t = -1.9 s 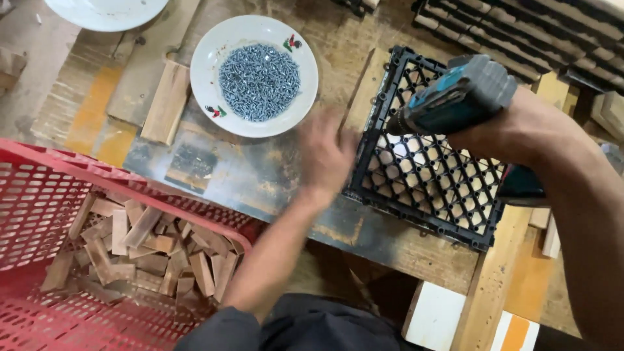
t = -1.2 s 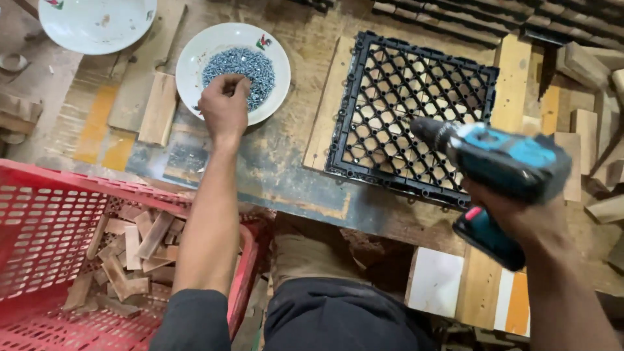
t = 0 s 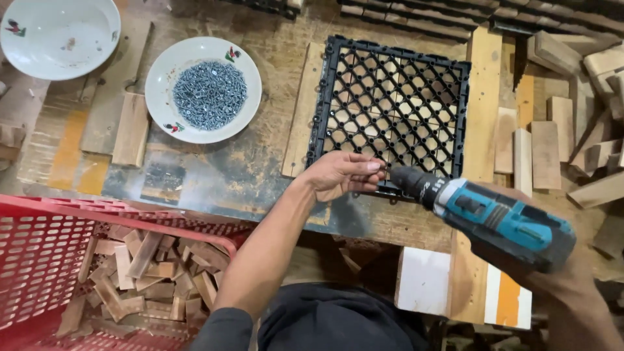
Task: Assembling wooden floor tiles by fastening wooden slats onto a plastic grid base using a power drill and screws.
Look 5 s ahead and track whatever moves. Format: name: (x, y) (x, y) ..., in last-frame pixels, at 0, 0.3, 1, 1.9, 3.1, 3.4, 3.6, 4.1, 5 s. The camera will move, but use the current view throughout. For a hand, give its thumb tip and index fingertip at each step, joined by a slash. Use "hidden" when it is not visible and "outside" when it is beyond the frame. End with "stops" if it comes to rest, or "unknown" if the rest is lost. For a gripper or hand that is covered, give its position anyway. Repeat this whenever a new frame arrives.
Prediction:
teal and black cordless drill: (502, 226) (508, 177) (461, 140) (518, 193) (467, 107) (447, 91) (448, 81) (437, 92) (535, 176)
a few small silver screws: (378, 169) (377, 149) hidden (379, 139) hidden hidden hidden hidden hidden
left hand: (376, 168)/(384, 165) (377, 150)/(375, 152) (370, 145)/(370, 133) (376, 136)/(377, 135) (395, 140)/(355, 97) (388, 137)/(361, 97) (322, 95)/(320, 80) (235, 100)/(219, 74) (236, 82)/(234, 72)
right hand: (474, 245)/(476, 190) (474, 206)/(486, 158) (445, 172)/(446, 138) (474, 210)/(500, 171) (446, 147)/(454, 136) (434, 127)/(438, 96) (436, 123)/(434, 67) (431, 127)/(427, 90) (495, 200)/(532, 148)

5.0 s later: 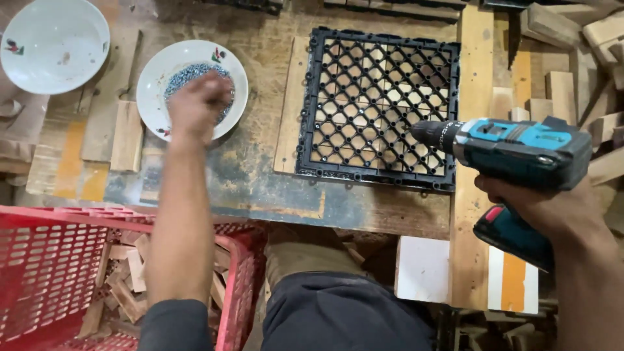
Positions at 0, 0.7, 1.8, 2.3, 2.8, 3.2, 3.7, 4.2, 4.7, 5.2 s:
teal and black cordless drill: (520, 156) (514, 186) (493, 205) (493, 121) (460, 86) (456, 84) (513, 166) (521, 193) (528, 168) (531, 117)
handful of small silver screws: (216, 93) (362, 148) (368, 152) (351, 140) (355, 139) (353, 143) (363, 149) (379, 155) (384, 154) (363, 145)
left hand: (219, 84)/(218, 75) (370, 121)/(379, 133) (380, 122)/(393, 132) (357, 119)/(364, 117) (361, 123)/(365, 123) (362, 123)/(370, 120) (378, 120)/(384, 125) (397, 131)/(401, 137) (391, 129)/(405, 136) (369, 123)/(382, 123)
right hand: (480, 183)/(516, 127) (465, 205)/(481, 178) (463, 215)/(479, 162) (464, 155)/(479, 117) (455, 127)/(455, 102) (450, 123)/(446, 100) (469, 189)/(489, 147) (481, 222)/(491, 173) (488, 192)/(508, 151) (493, 149)/(521, 113)

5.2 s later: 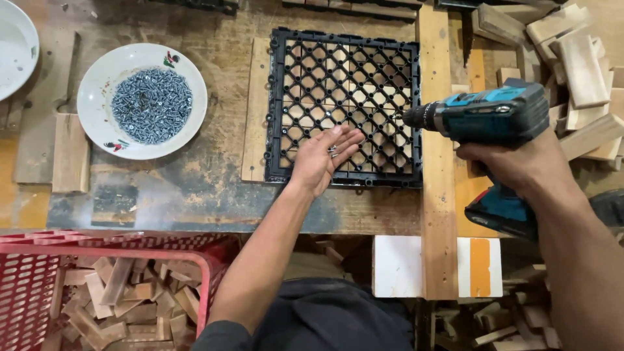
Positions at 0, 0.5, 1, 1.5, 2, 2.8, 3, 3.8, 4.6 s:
teal and black cordless drill: (490, 119) (468, 79) (455, 92) (504, 171) (485, 126) (433, 47) (429, 47) (478, 145) (472, 139)
handful of small silver screws: (333, 151) (340, 147) (323, 137) (357, 143) (348, 142) (336, 139) (337, 139) (336, 132) (338, 125)
left hand: (339, 129)/(351, 127) (341, 127)/(351, 135) (334, 116)/(335, 114) (367, 114)/(370, 121) (353, 124)/(366, 121) (342, 121)/(343, 115) (347, 122)/(350, 120) (343, 101)/(351, 105) (343, 95)/(352, 105)
right hand: (458, 151)/(481, 115) (457, 119)/(460, 108) (454, 126)/(445, 105) (454, 191)/(464, 182) (456, 155)/(467, 103) (427, 91)/(437, 82) (426, 90)/(437, 80) (432, 165)/(447, 140) (436, 159)/(449, 118)

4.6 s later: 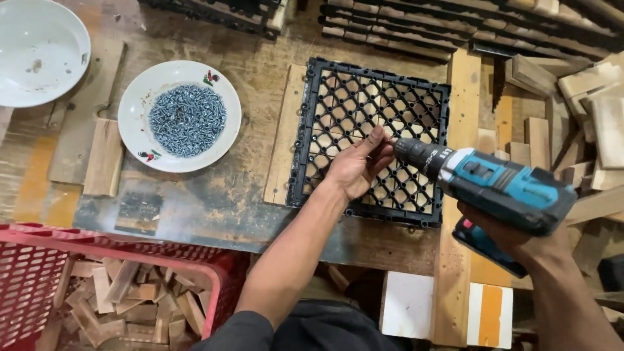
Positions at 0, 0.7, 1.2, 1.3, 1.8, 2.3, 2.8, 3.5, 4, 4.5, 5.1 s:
teal and black cordless drill: (505, 193) (490, 78) (454, 41) (450, 35) (457, 79) (498, 188) (478, 168) (428, 67) (419, 62) (475, 193) (461, 220)
handful of small silver screws: (369, 159) (360, 158) (368, 159) (360, 149) (343, 145) (360, 156) (350, 169) (341, 166) (337, 150) (339, 152) (357, 147)
left hand: (378, 131)/(384, 140) (365, 146)/(376, 134) (382, 141)/(384, 146) (370, 130)/(377, 138) (352, 122)/(356, 120) (369, 127)/(374, 131) (361, 140)/(368, 149) (354, 160)/(360, 141) (340, 148)/(349, 133) (341, 144)/(349, 141) (347, 137)/(356, 147)
right hand: (465, 208)/(482, 167) (464, 120)/(471, 107) (451, 96)/(451, 85) (447, 89)/(457, 85) (440, 120)/(449, 97) (445, 201)/(462, 188) (457, 187)/(470, 154) (432, 118)/(439, 115) (421, 115)/(421, 90) (434, 201)/(444, 184) (421, 225)/(434, 202)

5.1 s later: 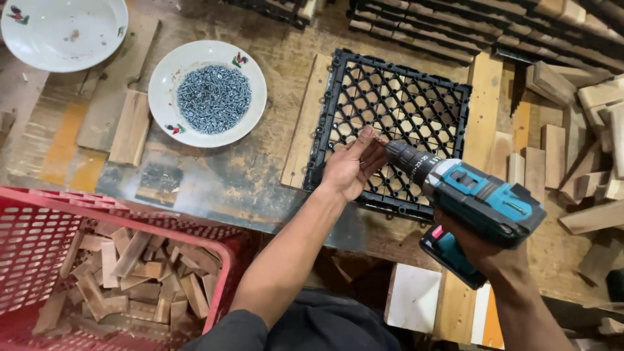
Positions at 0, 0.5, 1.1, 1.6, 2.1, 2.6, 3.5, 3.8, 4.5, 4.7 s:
teal and black cordless drill: (485, 205) (467, 115) (393, 45) (400, 42) (516, 179) (540, 178) (562, 201) stops
wooden slat tile with black plastic grid base: (390, 134) (390, 134) (390, 134) (390, 134) (390, 134) (390, 134) (395, 128) (454, 90) (479, 57) (457, 89)
left hand: (369, 127)/(376, 138) (367, 125)/(347, 108) (375, 132)/(344, 108) (378, 130)/(347, 110) (241, 87)/(233, 77) (280, 105)/(274, 94) (318, 191)/(347, 146) (371, 85)/(375, 38) (410, 50)/(377, 17) (398, 76)/(358, 57)
right hand: (437, 216)/(452, 195) (443, 152)/(454, 116) (409, 104)/(408, 89) (416, 103)/(407, 80) (490, 190)/(508, 139) (498, 183)/(511, 143) (447, 221)/(421, 170) (546, 141)/(547, 84) (555, 98)/(579, 66) (512, 114)/(534, 98)

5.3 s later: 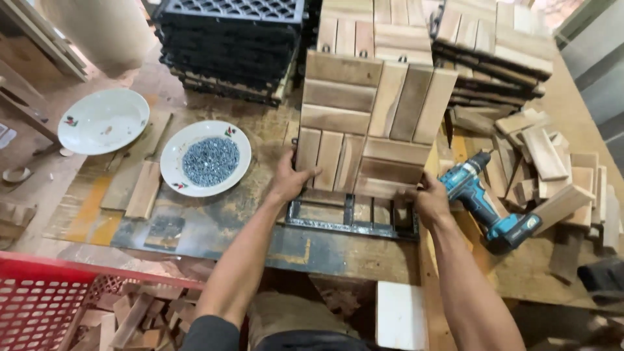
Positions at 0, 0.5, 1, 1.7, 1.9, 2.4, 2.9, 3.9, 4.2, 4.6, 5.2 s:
wooden slat tile with black plastic grid base: (371, 132) (354, 148) (356, 147) (354, 147) (357, 147) (357, 147) (361, 144) (344, 164) (339, 166) (344, 167) (346, 166)
left hand: (321, 171)/(305, 153) (311, 164)/(299, 163) (302, 162)/(295, 160) (302, 178)/(291, 157) (297, 179)/(292, 156) (298, 179)/(296, 157) (309, 181)/(305, 151) (293, 205)/(285, 188) (282, 159)/(271, 140) (305, 177)/(275, 137) (281, 207)/(282, 212)
right hand: (401, 194)/(410, 168) (398, 191)/(410, 181) (405, 190)/(417, 179) (409, 198)/(420, 179) (409, 196)/(419, 179) (414, 194)/(421, 180) (422, 193)/(427, 182) (410, 207)/(417, 195) (409, 197)/(416, 188) (397, 197)/(410, 182) (399, 193)/(413, 178)

